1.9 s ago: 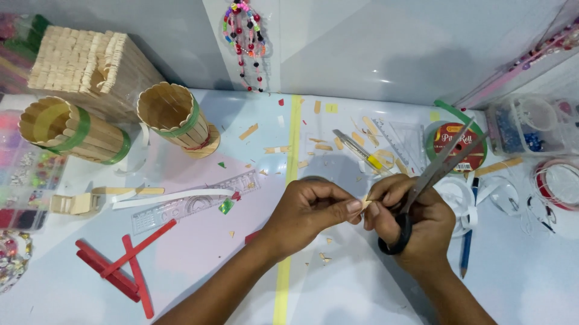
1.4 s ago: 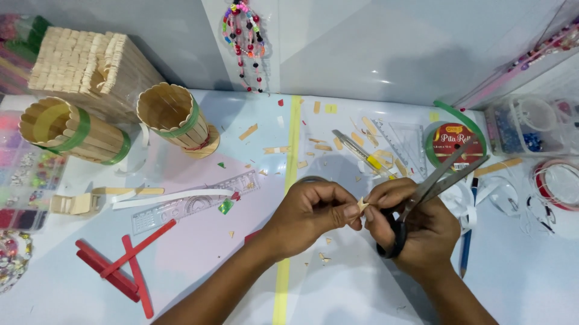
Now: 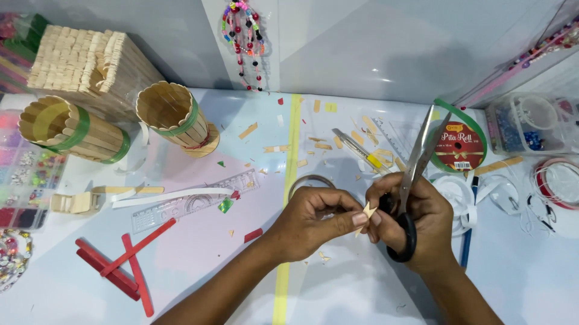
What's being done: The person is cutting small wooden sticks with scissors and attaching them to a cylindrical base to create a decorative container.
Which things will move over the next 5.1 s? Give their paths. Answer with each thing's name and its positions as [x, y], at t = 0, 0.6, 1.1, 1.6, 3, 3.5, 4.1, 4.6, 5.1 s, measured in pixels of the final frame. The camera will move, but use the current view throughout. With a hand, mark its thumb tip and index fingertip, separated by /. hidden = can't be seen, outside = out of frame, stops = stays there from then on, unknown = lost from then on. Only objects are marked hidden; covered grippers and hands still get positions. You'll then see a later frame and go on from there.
black-handled scissors: [406, 186] [397, 200] [371, 206] [385, 183] [343, 188] stops
yellow utility knife: [364, 153] [364, 153] [364, 153] [364, 153] [370, 145] [412, 154] [350, 191] [345, 194] [344, 189]
small notched wooden stick piece: [366, 217] [359, 218] [359, 217] [335, 182] [316, 147] [312, 161] stops
left hand: [366, 218]/[364, 231] [362, 219]/[356, 227] [359, 221]/[353, 228] [332, 179]/[337, 186] [309, 161]/[320, 152] [302, 151]/[313, 157] [309, 157]/[315, 162] [311, 158]/[318, 160] [310, 157]/[316, 156]
right hand: [368, 212]/[376, 189] [365, 217]/[379, 199] [362, 219]/[380, 204] [369, 198]/[382, 172] [369, 164]/[377, 149] [404, 164]/[410, 159] [352, 202]/[351, 183] [347, 205]/[345, 185] [349, 204]/[345, 178]

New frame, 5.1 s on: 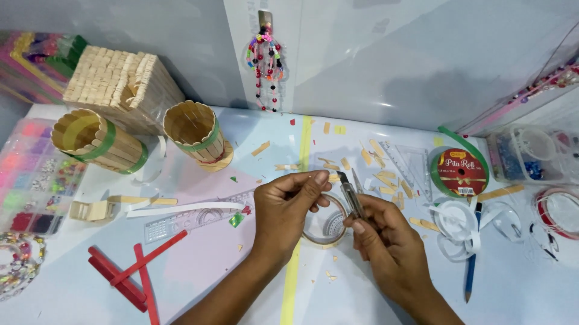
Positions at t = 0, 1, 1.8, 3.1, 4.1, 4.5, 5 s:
yellow utility knife: [356, 208] [350, 210] [348, 212] [348, 212] [352, 212] [368, 209] [404, 201]
small notched wooden stick piece: [330, 179] [327, 175] [325, 175] [326, 176] [329, 178] [334, 178] [366, 204]
left hand: [325, 176]/[329, 175] [321, 174]/[326, 176] [318, 172]/[324, 182] [319, 174]/[327, 180] [322, 175]/[329, 191] [324, 179]/[332, 192] [355, 203]/[359, 209]
right hand: [359, 223]/[355, 197] [353, 229]/[350, 193] [350, 227]/[345, 193] [350, 226]/[344, 198] [355, 224]/[347, 195] [368, 218]/[360, 196] [375, 208]/[372, 205]

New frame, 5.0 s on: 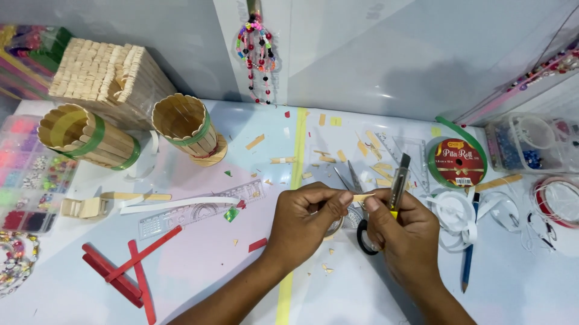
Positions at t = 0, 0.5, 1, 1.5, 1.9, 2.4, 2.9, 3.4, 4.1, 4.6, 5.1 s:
yellow utility knife: [397, 193] [400, 193] [378, 190] [372, 192] [366, 181] stops
small notched wooden stick piece: [361, 197] [364, 199] [318, 158] [303, 153] [347, 210] [365, 187] [354, 182] [341, 186] [341, 188] [343, 192] [343, 193]
small notched wooden stick piece: [283, 161] [283, 161] [283, 161] [283, 161] [283, 161] [283, 161] [303, 161] [346, 185] [348, 187] [348, 192] [349, 191]
left hand: [349, 196]/[354, 201] [355, 199]/[352, 206] [307, 163]/[308, 165] [291, 158]/[292, 157] [336, 209]/[340, 208] [274, 163]/[274, 154] [295, 166]/[296, 163] [339, 196]/[340, 190] [339, 193]/[341, 193] [337, 202]/[341, 196] [340, 201]/[343, 195]
right hand: [370, 201]/[367, 198] [374, 200]/[369, 199] [385, 200]/[378, 196] [373, 197]/[384, 179] [360, 210]/[349, 208] [376, 193]/[376, 188] [361, 192]/[362, 188] [351, 194]/[352, 193] [355, 196]/[353, 186] [351, 201]/[352, 190] [353, 203]/[353, 193]

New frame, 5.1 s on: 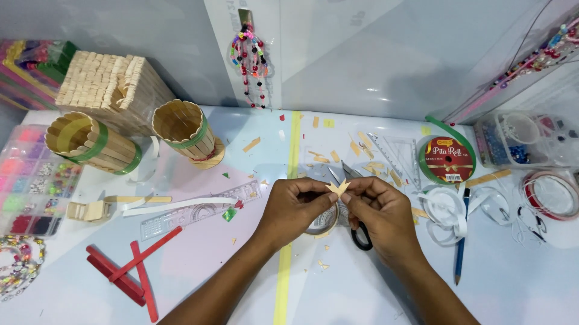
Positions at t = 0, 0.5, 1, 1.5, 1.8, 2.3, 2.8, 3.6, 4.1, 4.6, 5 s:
small notched wooden stick piece: [337, 190] [335, 187] [340, 189] [340, 193] [339, 193] [340, 192] [338, 190] [347, 194] [346, 185] [340, 189] [340, 189]
small notched wooden stick piece: [342, 188] [337, 183] [343, 187] [344, 191] [344, 191] [343, 190] [340, 189] [312, 175] [299, 176] stops
left hand: [333, 197]/[336, 192] [329, 192]/[332, 188] [332, 197]/[337, 190] [334, 200]/[338, 194] [333, 198]/[336, 193] [334, 198]/[335, 192] [331, 196]/[332, 191] [305, 174]/[309, 176] [287, 166]/[283, 162] [340, 195]/[340, 198] [341, 194]/[340, 195]
right hand: [345, 199]/[346, 189] [358, 187]/[352, 181] [349, 199]/[349, 190] [346, 202]/[347, 191] [350, 199]/[349, 189] [346, 201]/[348, 189] [358, 191]/[354, 183] [360, 192]/[358, 187] [357, 191]/[357, 187] [347, 199]/[348, 199] [345, 202]/[349, 200]

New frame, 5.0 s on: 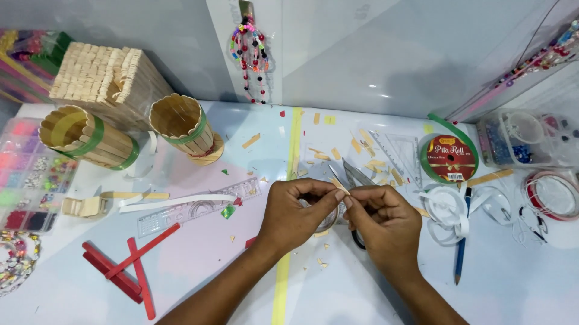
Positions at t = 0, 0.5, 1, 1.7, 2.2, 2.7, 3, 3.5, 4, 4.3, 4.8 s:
yellow utility knife: [360, 178] [360, 178] [360, 178] [360, 178] [360, 178] [360, 178] [360, 178] [363, 178] [358, 202] [365, 208] [354, 189]
small notched wooden stick piece: [341, 188] [343, 187] [347, 185] [344, 199] [345, 207] [329, 184] [311, 167] [316, 170] [330, 180] [345, 198] [332, 185]
left hand: [343, 193]/[342, 193] [342, 193]/[341, 194] [338, 191]/[342, 184] [341, 195]/[339, 198] [342, 201]/[342, 202] [324, 179]/[326, 179] [306, 162]/[310, 163] [310, 166]/[315, 162] [326, 180]/[328, 175] [339, 194]/[342, 192] [325, 180]/[330, 182]
right hand: [347, 200]/[351, 199] [347, 200]/[352, 200] [354, 199]/[353, 190] [351, 205]/[344, 203] [351, 210]/[345, 211] [370, 212]/[372, 190] [372, 227]/[375, 195] [368, 183]/[369, 173] [373, 193]/[361, 188] [356, 200]/[348, 197] [359, 207]/[354, 175]

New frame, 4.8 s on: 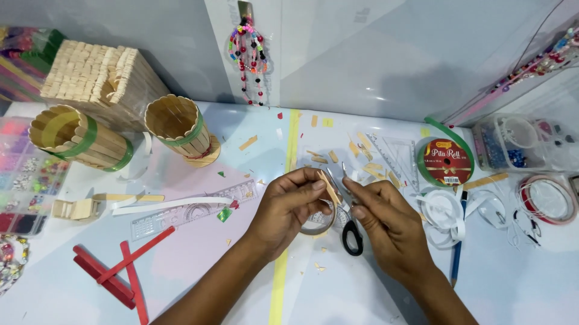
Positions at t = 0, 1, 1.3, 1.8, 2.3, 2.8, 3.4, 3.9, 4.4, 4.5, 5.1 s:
yellow utility knife: [358, 200] [370, 202] [370, 202] [368, 202] [368, 203] [370, 203] [378, 199] [382, 219] [402, 218] [404, 219] [388, 195]
small notched wooden stick piece: [329, 189] [332, 197] [333, 199] [334, 200] [334, 202] [334, 204] [332, 200] [350, 219] [358, 211] [359, 212] [344, 188]
left hand: [323, 184]/[327, 186] [332, 195]/[336, 194] [333, 196]/[336, 195] [334, 199]/[336, 195] [333, 200]/[334, 198] [335, 203]/[336, 199] [332, 198]/[335, 195] [349, 215]/[350, 178] [351, 230]/[332, 235] [331, 224]/[347, 218] [336, 197]/[343, 201]
right hand: [356, 211]/[352, 179] [355, 208]/[348, 190] [354, 207]/[349, 190] [352, 207]/[350, 188] [351, 207]/[350, 188] [353, 206]/[351, 188] [358, 204]/[360, 185] [361, 211]/[351, 192] [374, 199]/[376, 203] [373, 199]/[377, 201] [372, 200]/[370, 169]

